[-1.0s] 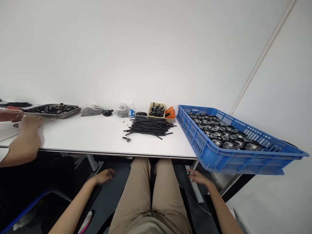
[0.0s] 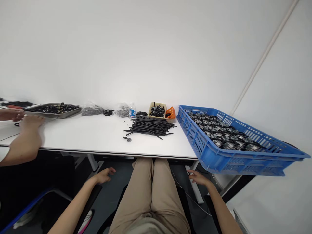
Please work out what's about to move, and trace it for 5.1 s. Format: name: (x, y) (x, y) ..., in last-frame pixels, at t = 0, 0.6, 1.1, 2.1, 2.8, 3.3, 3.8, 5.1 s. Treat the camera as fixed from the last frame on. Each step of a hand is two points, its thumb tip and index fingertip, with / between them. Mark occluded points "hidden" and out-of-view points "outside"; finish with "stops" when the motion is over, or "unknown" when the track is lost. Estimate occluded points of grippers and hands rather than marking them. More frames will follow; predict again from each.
left hand: (107, 181)/(115, 173) (107, 180)/(115, 174) (108, 180)/(115, 173) (109, 179)/(115, 173) (110, 180)/(115, 174) (110, 180)/(114, 174) (112, 179)/(114, 174) (114, 178)/(115, 174)

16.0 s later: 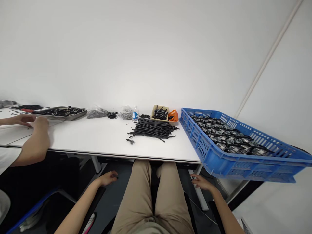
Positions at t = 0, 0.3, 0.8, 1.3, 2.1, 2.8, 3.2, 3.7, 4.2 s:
right hand: (191, 181)/(189, 176) (191, 181)/(189, 176) (191, 181)/(189, 176) (191, 182)/(189, 176) (192, 181)/(189, 177) (190, 176)/(192, 181) (200, 164)/(202, 177) (206, 164)/(206, 177) (206, 164)/(206, 176)

